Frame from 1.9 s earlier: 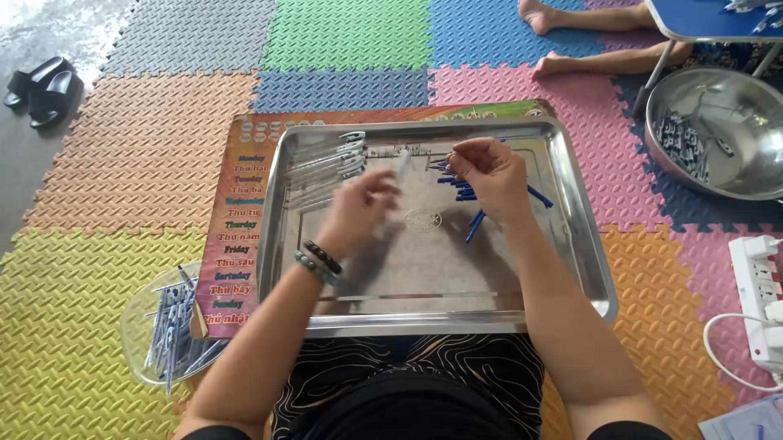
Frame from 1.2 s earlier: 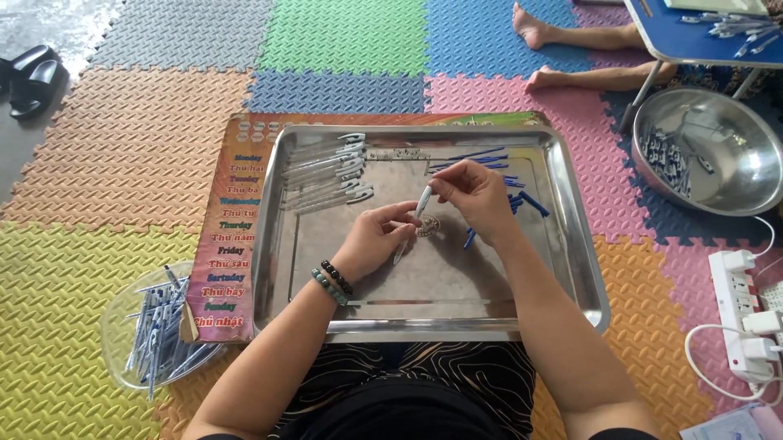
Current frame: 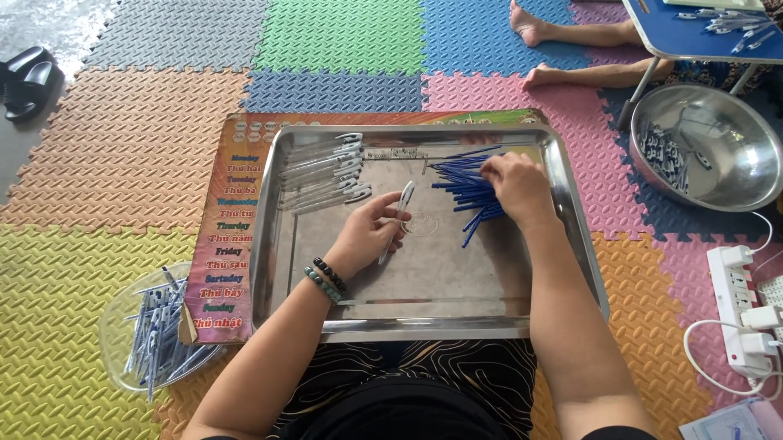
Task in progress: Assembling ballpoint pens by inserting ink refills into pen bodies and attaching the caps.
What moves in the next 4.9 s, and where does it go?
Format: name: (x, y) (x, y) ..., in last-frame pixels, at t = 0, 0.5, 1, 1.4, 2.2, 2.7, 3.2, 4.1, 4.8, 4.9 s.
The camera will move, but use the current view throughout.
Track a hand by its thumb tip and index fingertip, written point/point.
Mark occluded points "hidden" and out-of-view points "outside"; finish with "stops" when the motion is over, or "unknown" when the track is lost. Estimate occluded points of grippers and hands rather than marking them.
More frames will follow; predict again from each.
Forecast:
clear pen barrel with white clip: (396, 220) (401, 216) (410, 219) (402, 236) (396, 217) (396, 211) stops
thin blue ink refill: (469, 175) (454, 172) (439, 186) (420, 205) hidden hidden hidden hidden hidden hidden
left hand: (397, 224)/(401, 193) (395, 227)/(405, 195) (400, 237)/(412, 206) (406, 236)/(414, 205) (400, 219)/(406, 197) stops
right hand: (485, 171)/(484, 170) (465, 165)/(460, 164) (456, 173)/(444, 170) (432, 168)/(424, 157) (428, 186)/(425, 182) (441, 176)/(438, 168) (436, 174)/(434, 163) (427, 182)/(426, 184) (426, 179)/(425, 191) (425, 177)/(426, 192)

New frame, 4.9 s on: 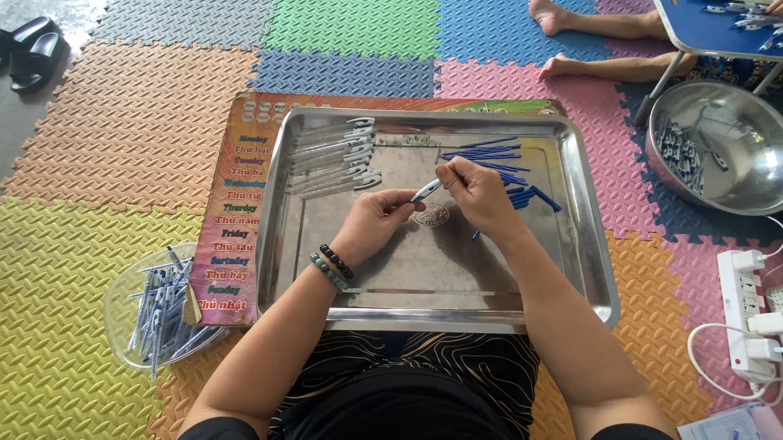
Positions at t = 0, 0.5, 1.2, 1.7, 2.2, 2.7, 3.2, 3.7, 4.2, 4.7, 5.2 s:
clear pen barrel with white clip: (410, 200) (411, 201) (182, 214) hidden hidden hidden hidden hidden hidden hidden hidden
clear pen barrel with white clip: (343, 188) (343, 188) (343, 188) (343, 188) (344, 188) (411, 208) (417, 215) (404, 205) (414, 215) (416, 212) (412, 209)
thin blue ink refill: hidden hidden hidden hidden (433, 191) (414, 181) (414, 181) (412, 180) (463, 137) (437, 155) hidden
left hand: (411, 209)/(420, 193) (410, 209)/(421, 192) (183, 225)/(180, 210) (192, 200)/(184, 176) (345, 192)/(344, 187) (416, 198)/(417, 183) (420, 211)/(425, 192) (407, 198)/(411, 182) (417, 216)/(421, 196) (418, 217)/(423, 196) (415, 206)/(418, 185)
right hand: (441, 168)/(440, 183) (441, 162)/(444, 187) (450, 172)/(436, 148) (439, 171)/(438, 168) (449, 168)/(450, 157) (448, 172)/(450, 167) (443, 168)/(448, 164) (423, 181)/(424, 176) (452, 151)/(483, 113) (435, 163)/(442, 130) (545, 206)/(548, 194)

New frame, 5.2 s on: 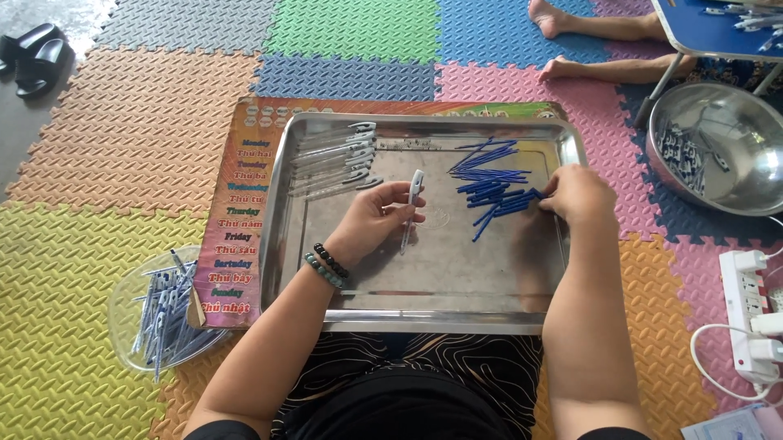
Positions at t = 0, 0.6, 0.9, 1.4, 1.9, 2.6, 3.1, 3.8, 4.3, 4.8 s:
short blue pen tube: hidden (458, 228) (455, 208) (450, 175) (446, 182) (446, 176) (448, 186) (443, 179) hidden hidden
right hand: (544, 207)/(547, 196) (470, 192)/(469, 185) (439, 232)/(434, 230) (450, 180)/(447, 174) (443, 190)/(446, 174) (447, 181)/(446, 172) (446, 187)/(442, 178) (452, 172)/(451, 166) (446, 175)/(443, 172) (445, 183)/(437, 179)

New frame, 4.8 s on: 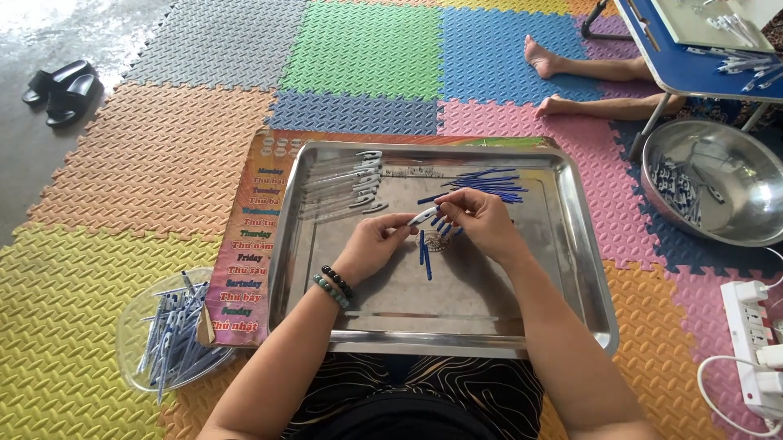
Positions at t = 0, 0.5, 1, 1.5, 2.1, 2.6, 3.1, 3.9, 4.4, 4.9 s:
clear pen barrel with white clip: (349, 214) (349, 214) (349, 214) (349, 214) (349, 214) (349, 214) (348, 214) (409, 218) stops
left hand: (405, 232)/(415, 218) (404, 234)/(414, 220) (403, 235)/(414, 222) (404, 235)/(414, 221) (289, 198)/(287, 175) (149, 305)/(145, 293) (360, 220)/(371, 209) (412, 218)/(417, 207) (409, 219)/(416, 210) (411, 222)/(420, 213)
right hand: (445, 206)/(437, 203) (454, 197)/(446, 194) (452, 200)/(443, 199) (453, 199)/(446, 202) (463, 196)/(459, 191) (447, 178)/(450, 174) (452, 197)/(451, 190) (448, 189)/(448, 185) (445, 196)/(445, 192) (437, 202)/(433, 195)

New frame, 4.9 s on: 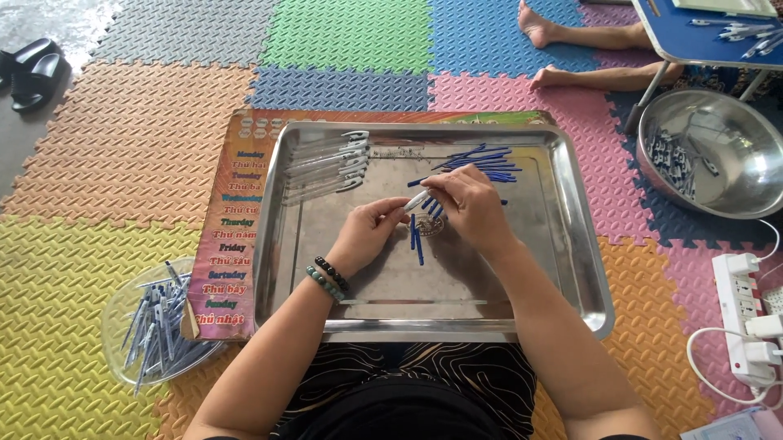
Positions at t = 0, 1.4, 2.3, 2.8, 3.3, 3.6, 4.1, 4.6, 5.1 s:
clear pen barrel with white clip: (401, 211) (392, 210) (402, 220) (380, 203) (397, 217) (400, 220) (404, 218) (398, 215) (397, 214)
short blue pen tube: (412, 232) (412, 232) (412, 232) (411, 228) (441, 180) (442, 181) (442, 183) (435, 189) hidden
short blue pen tube: (418, 247) (418, 247) (418, 247) (412, 258) (412, 277) stops
left hand: (400, 212)/(409, 202) (395, 210)/(402, 200) (404, 218)/(410, 208) (380, 192)/(383, 174) (399, 215)/(406, 204) (401, 218)/(409, 208) (403, 221)/(412, 209) (401, 216)/(409, 202) (401, 214)/(410, 203)
right hand: (426, 191)/(422, 184) (454, 177)/(449, 171) (428, 192)/(413, 182) (399, 238)/(418, 236) (440, 181)/(448, 160) (445, 178)/(453, 164) (446, 177)/(456, 167) (446, 180)/(446, 171) (439, 185)/(431, 182)

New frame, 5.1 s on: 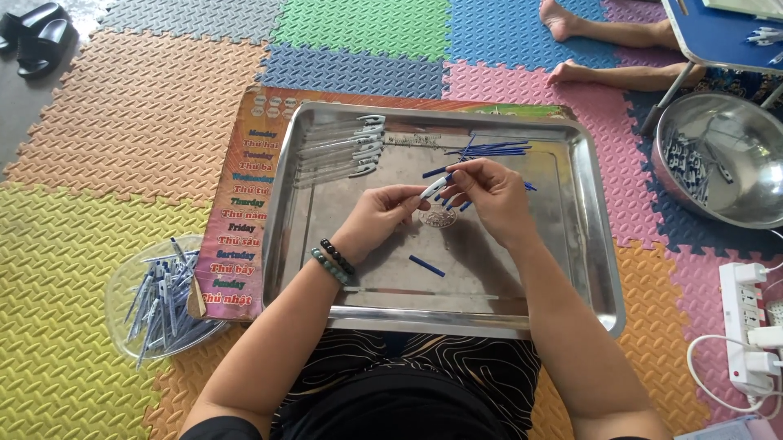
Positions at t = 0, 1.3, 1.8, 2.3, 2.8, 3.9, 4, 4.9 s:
clear pen barrel with white clip: (338, 176) (338, 176) (338, 176) (338, 176) (338, 176) (338, 176) (338, 176) (427, 201)
left hand: (417, 201)/(427, 190) (416, 201)/(425, 196) (417, 201)/(425, 196) (418, 203)/(426, 198) (420, 204)/(429, 198) (160, 230)/(151, 214) (198, 185)/(191, 165) (421, 208)/(429, 195)
right hand: (459, 174)/(450, 170) (447, 173)/(444, 182) (450, 175)/(445, 184) (449, 169)/(449, 188) (449, 165)/(454, 199) (451, 149)/(454, 146) (451, 152)/(453, 150) (473, 157)/(471, 155)

